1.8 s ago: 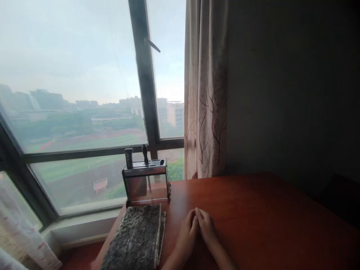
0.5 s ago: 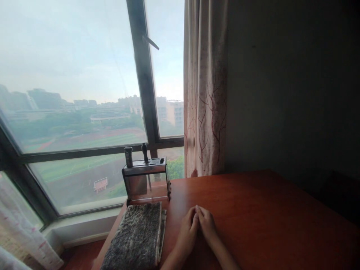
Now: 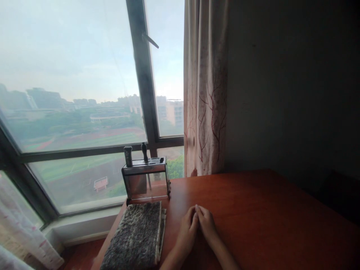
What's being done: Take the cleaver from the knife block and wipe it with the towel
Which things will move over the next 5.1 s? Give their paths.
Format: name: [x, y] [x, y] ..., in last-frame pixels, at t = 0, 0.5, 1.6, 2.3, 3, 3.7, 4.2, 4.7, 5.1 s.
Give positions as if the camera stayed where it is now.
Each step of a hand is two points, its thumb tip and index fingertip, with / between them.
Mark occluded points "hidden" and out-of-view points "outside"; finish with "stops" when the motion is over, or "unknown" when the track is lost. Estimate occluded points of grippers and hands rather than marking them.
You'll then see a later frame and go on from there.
grey mottled folded towel: [137, 234] [137, 234] [137, 234] [137, 234] [137, 234] [137, 234] [142, 232] [172, 233] [194, 228]
left hand: [198, 214]/[202, 210] [198, 215]/[201, 209] [199, 215]/[201, 209] [199, 214]/[201, 209] [199, 215]/[201, 209] [179, 225]/[183, 210] [135, 229]/[138, 218] [166, 228]/[166, 216] [180, 226]/[185, 214]
right hand: [196, 205]/[194, 216] [196, 205]/[193, 215] [196, 205]/[193, 215] [196, 205]/[193, 216] [196, 205]/[193, 215] [194, 206]/[192, 220] [191, 210]/[190, 223] [193, 210]/[190, 209] [204, 210]/[199, 205]

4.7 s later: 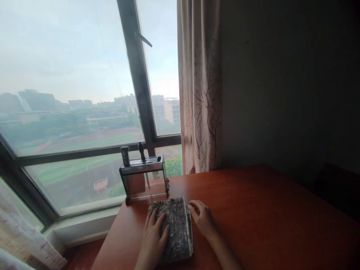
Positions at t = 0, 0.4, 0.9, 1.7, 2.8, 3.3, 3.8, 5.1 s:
grey mottled folded towel: [171, 229] [192, 223] [191, 225] [191, 225] [191, 225] [191, 225] [194, 225] [197, 220]
clear knife block with metal top: [144, 179] [144, 179] [144, 179] [146, 180] [185, 176] stops
black-handled cleaver: [133, 176] [133, 176] [133, 176] [137, 177] [177, 174] stops
left hand: [165, 224]/[165, 213] [179, 222]/[183, 211] [164, 211]/[165, 199] [130, 183]/[123, 173] [170, 183]/[167, 168] [171, 200]/[170, 192] [179, 215]/[177, 204] [183, 211]/[185, 203]
right hand: [191, 206]/[188, 205] [201, 206]/[197, 201] [205, 199]/[201, 193] [165, 181]/[167, 162] [207, 177]/[207, 161] [209, 192]/[208, 184] [210, 206]/[210, 206] [217, 203]/[199, 211]

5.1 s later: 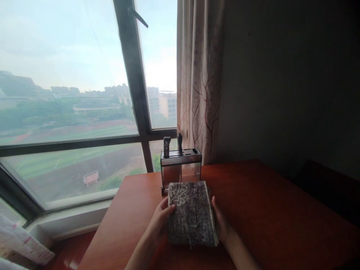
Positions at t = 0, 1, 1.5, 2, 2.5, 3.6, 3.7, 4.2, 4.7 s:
grey mottled folded towel: [191, 214] [190, 215] [190, 215] [190, 216] [190, 216] [194, 214] [195, 212] [198, 212] [197, 208]
black-handled cleaver: [171, 167] [171, 167] [171, 167] [172, 158] [173, 137] [177, 178] [180, 184] [180, 194] [177, 194]
left hand: [176, 205]/[178, 197] [160, 164]/[157, 161] [173, 144]/[171, 144] [174, 134]/[171, 135] [175, 111]/[173, 110] [150, 155]/[149, 157] [150, 164]/[149, 165] [150, 184]/[147, 189] [149, 189]/[147, 193]
right hand: [210, 196]/[193, 205] [204, 202]/[192, 209] [201, 205]/[192, 207] [201, 203]/[192, 206] [201, 207]/[193, 207] [207, 201]/[196, 200] [210, 200]/[198, 198] [218, 197]/[200, 197] [209, 199]/[198, 194]

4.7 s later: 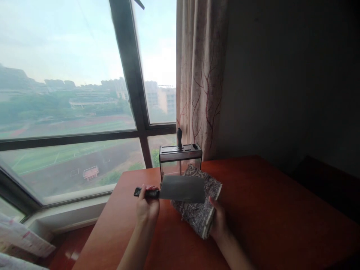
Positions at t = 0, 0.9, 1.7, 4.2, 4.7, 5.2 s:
grey mottled folded towel: [197, 205] [211, 200] [202, 204] hidden hidden [208, 204]
black-handled cleaver: [177, 190] [189, 190] [199, 187] [202, 196] [205, 198] [200, 195]
left hand: [147, 186]/[145, 189] [162, 193]/[170, 197] [172, 194]/[178, 197] [173, 198]/[179, 198] [176, 196]/[176, 187] [173, 194]/[177, 187]
right hand: [209, 195]/[198, 190] [220, 190]/[209, 185] [210, 206]/[200, 197] unknown

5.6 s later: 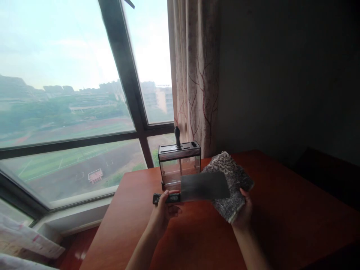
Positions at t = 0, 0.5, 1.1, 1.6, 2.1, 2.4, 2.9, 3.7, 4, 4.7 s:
grey mottled folded towel: [227, 187] [230, 184] [195, 193] [211, 188] [197, 192] [213, 182] [210, 186] [218, 176] [216, 182] [210, 196]
black-handled cleaver: [197, 187] [190, 184] [166, 203] [188, 192] [165, 203] [189, 187] [186, 190] [192, 187] [190, 183] [191, 177]
left hand: [169, 191]/[178, 192] [167, 191]/[173, 191] [178, 197]/[182, 192] [178, 197]/[182, 194] [177, 196]/[181, 192] [174, 197]/[179, 192] [177, 197]/[181, 192] [176, 199]/[180, 192] [171, 195]/[175, 189] [173, 195]/[176, 188]
right hand: [240, 188]/[230, 180] [220, 195]/[224, 181] [193, 214]/[187, 189] [205, 199]/[204, 180] [195, 209]/[188, 188] [208, 194]/[208, 176] [202, 201]/[203, 181] [214, 186]/[218, 173] unknown

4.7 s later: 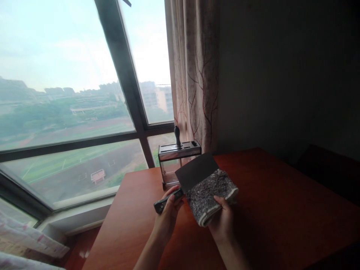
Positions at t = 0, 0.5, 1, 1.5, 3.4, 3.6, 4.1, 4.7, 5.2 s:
grey mottled folded towel: [211, 195] [207, 184] [212, 188] [217, 191] [224, 181] [216, 182] [191, 190] [211, 184] [191, 191]
black-handled cleaver: [192, 176] [187, 171] [190, 172] [193, 174] [206, 185] [203, 185] [191, 176] [199, 180] [190, 176]
left hand: [174, 195]/[177, 187] [170, 193]/[173, 185] [171, 194]/[174, 187] [173, 196]/[176, 190] [192, 205]/[194, 197] [190, 202]/[187, 186] [180, 197]/[174, 181] [184, 200]/[181, 182] [183, 199]/[181, 184]
right hand: [215, 195]/[215, 185] [221, 195]/[219, 184] [223, 181]/[211, 177] [230, 183]/[216, 175] [223, 173]/[220, 172] [216, 174]/[211, 173] [190, 187]/[192, 178] [212, 177]/[205, 174] [190, 190]/[192, 183]

